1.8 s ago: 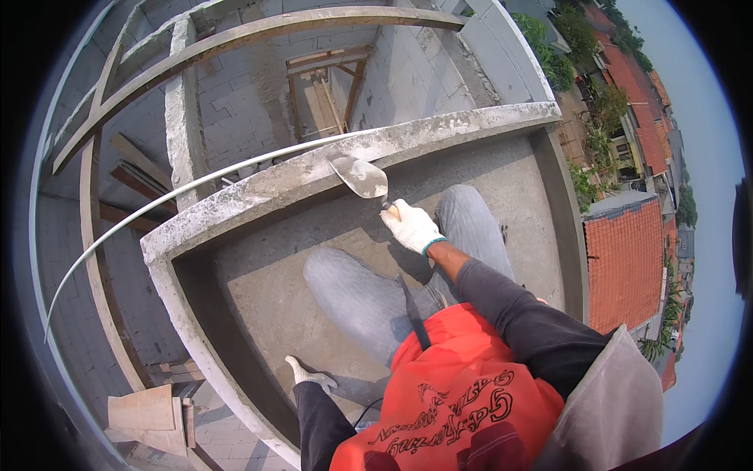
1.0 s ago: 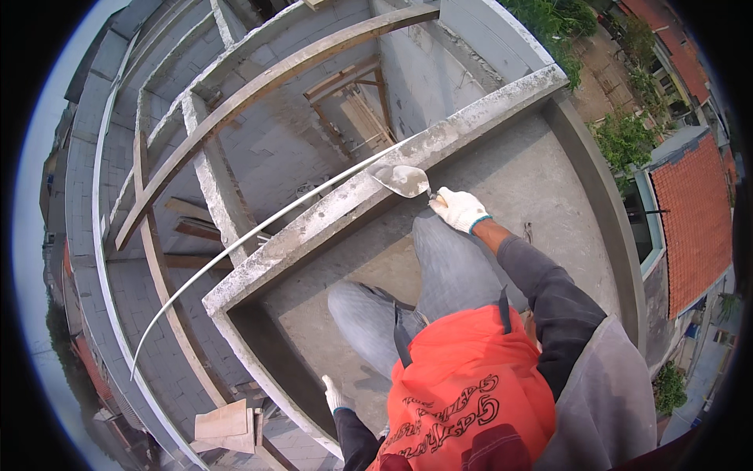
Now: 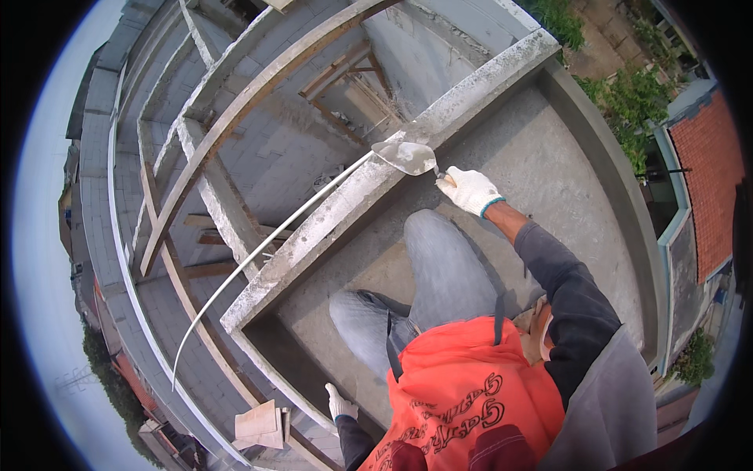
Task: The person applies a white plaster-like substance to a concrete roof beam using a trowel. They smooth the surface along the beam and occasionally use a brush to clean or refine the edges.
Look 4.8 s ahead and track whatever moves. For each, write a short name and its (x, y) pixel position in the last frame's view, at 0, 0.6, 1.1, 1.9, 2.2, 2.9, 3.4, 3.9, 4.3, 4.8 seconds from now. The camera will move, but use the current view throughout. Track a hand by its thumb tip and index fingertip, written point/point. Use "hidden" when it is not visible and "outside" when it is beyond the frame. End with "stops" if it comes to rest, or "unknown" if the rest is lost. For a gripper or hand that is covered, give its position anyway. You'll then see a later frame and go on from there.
pointed steel trowel with wooden handle: (416, 161) (449, 124) (491, 97) (548, 62) (521, 83) (452, 135) (431, 144) (377, 220) (357, 222) (302, 253)
left hand: (352, 397)/(325, 381) (334, 352)/(311, 348) (368, 247)/(329, 229) (402, 187)/(384, 152) (402, 186)/(386, 151) (395, 174)/(378, 145) (318, 293)/(290, 290) (369, 324)/(348, 331) (371, 331)/(359, 338) (376, 329)/(367, 334)
right hand: (439, 188)/(452, 186) (464, 157)/(475, 159) (501, 129)/(509, 133) (549, 87)/(554, 92) (525, 114)/(531, 116) (467, 170)/(477, 170) (438, 185)/(449, 185) (410, 235)/(416, 224) (386, 240)/(392, 230) (324, 274)/(334, 264)

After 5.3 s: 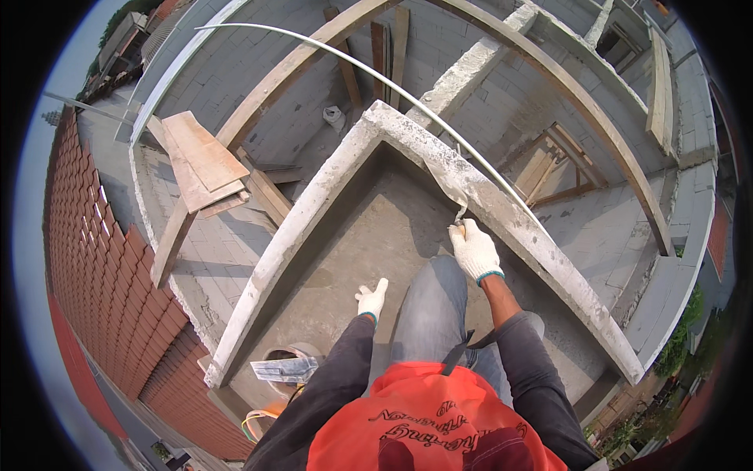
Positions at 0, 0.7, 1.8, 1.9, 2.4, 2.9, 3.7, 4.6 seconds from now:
pointed steel trowel with wooden handle: (455, 193) (425, 153) (349, 106) (350, 119) (342, 140) (320, 232) (353, 206) (361, 141)
left hand: (384, 280)/(357, 287) (370, 263)/(339, 302) stops
right hand: (457, 225)/(467, 228) (417, 189)/(427, 191) (376, 98)/(394, 92) (375, 102)/(392, 95) (363, 169)/(370, 158) (343, 260)/(347, 250) (384, 219)/(388, 209) (352, 178)/(370, 173)

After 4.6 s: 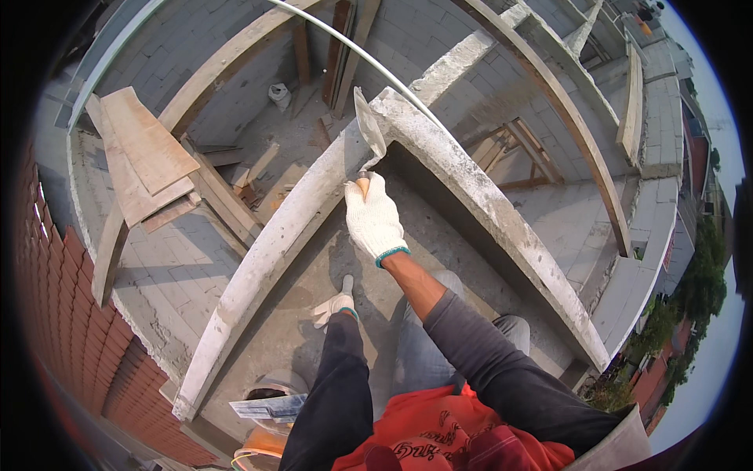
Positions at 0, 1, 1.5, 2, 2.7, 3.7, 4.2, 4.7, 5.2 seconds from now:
pointed steel trowel with wooden handle: (373, 139) (567, 284) (566, 316) (520, 393) (491, 413) stops
left hand: (352, 274)/(313, 315) (318, 283)/(304, 294) (412, 285)/(398, 260) (472, 304)/(459, 281) (503, 298)/(489, 270) (486, 281)/(478, 276) (359, 263)/(352, 271) (473, 246)/(464, 242) (402, 246)/(392, 244)
right hand: (356, 185)/(373, 178) (545, 305)/(545, 304) (545, 330)/(535, 326) (503, 397)/(496, 393) (488, 432)/(481, 437) (467, 461)/(460, 458) (427, 467)/(418, 467) (441, 435)/(435, 433) (424, 443)/(420, 441)

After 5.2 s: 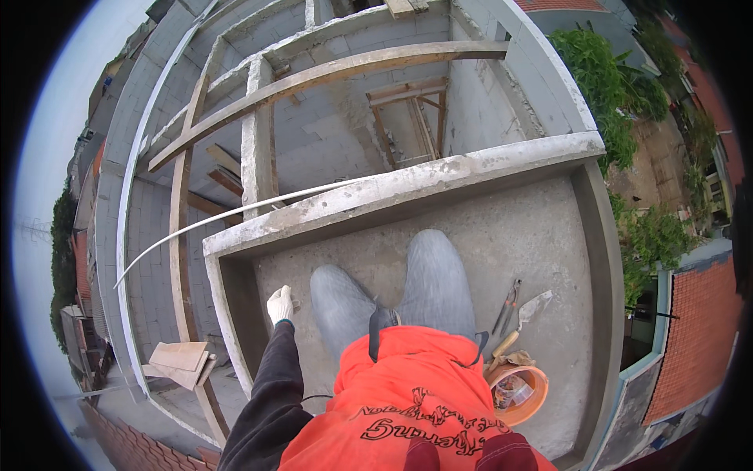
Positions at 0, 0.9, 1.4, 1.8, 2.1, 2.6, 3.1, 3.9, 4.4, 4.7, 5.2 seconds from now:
yellow paintbrush with red-tipped handle: hidden (340, 446) (340, 446) (342, 446) (336, 454) (336, 444) (310, 468) (319, 156) (275, 172) (203, 286) (212, 255)
left hand: (286, 286)/(289, 288) (319, 338)/(316, 332) (271, 461)/(273, 458) (367, 448)/(372, 453) (358, 456)/(360, 457) (346, 450)/(351, 451) outside (320, 176)/(312, 169) (303, 318)/(323, 354) (307, 313)/(331, 353) (307, 312)/(329, 355)
right hand: (489, 396)/(490, 395) (528, 344)/(529, 330) (457, 243)/(463, 215) (460, 239)/(466, 210) (460, 237)/(468, 208) (461, 253)/(471, 228) (461, 247)/(469, 224) (333, 170)/(329, 154) (278, 177)/(277, 171) (231, 289)/(225, 286) (205, 242)/(208, 237)

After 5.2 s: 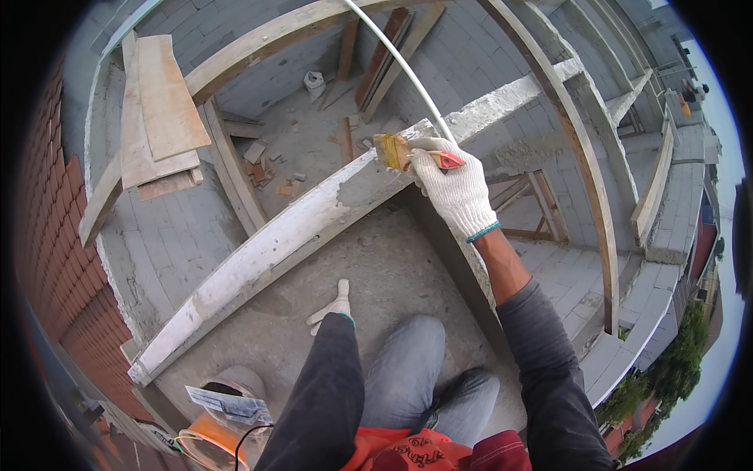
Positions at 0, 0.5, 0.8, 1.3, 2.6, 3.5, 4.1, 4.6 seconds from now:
yellow paintbrush with red-tipped handle: (407, 154) (467, 154) (455, 176) (475, 188) (517, 301) (503, 295) (563, 348) (484, 225)
right hand: (437, 143)/(438, 137) (483, 146)/(482, 145) (479, 168)/(479, 166) (497, 194)/(492, 192) (503, 321)/(506, 318) (521, 300)/(514, 295) (559, 341)/(555, 339) (508, 233)/(498, 227)

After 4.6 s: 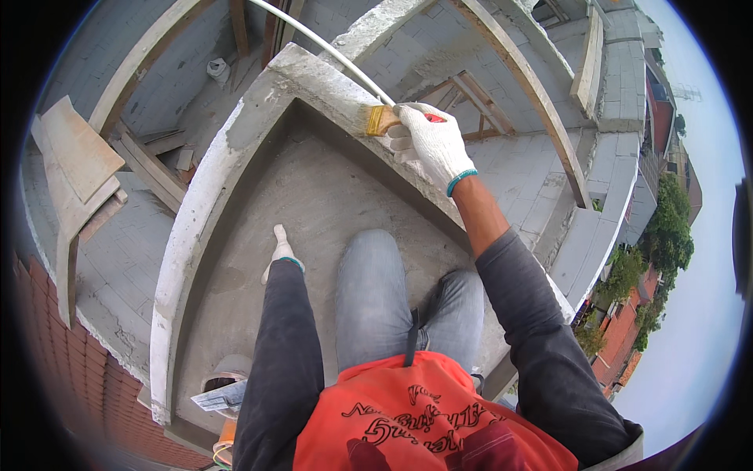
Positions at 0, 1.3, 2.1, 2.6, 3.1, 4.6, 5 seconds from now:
pointed steel trowel with wooden handle: hidden (460, 377) (455, 365) (461, 369) (507, 339) (383, 178) (351, 130)
yellow paintbrush with red-tipped handle: (391, 119) (463, 346) (456, 346) (456, 346) (456, 346) hidden hidden
left hand: (276, 224)/(286, 258) (377, 221)/(340, 204) (481, 227)/(464, 180) (563, 259)/(580, 224) (427, 242)/(401, 205) (277, 236)/(245, 286) (278, 236)/(250, 284)
right hand: (412, 113)/(403, 114) (457, 348)/(461, 344) (431, 364)/(433, 367) (434, 367)/(434, 368) (481, 351)/(489, 347) (351, 205)/(352, 211) (328, 171)/(332, 178)

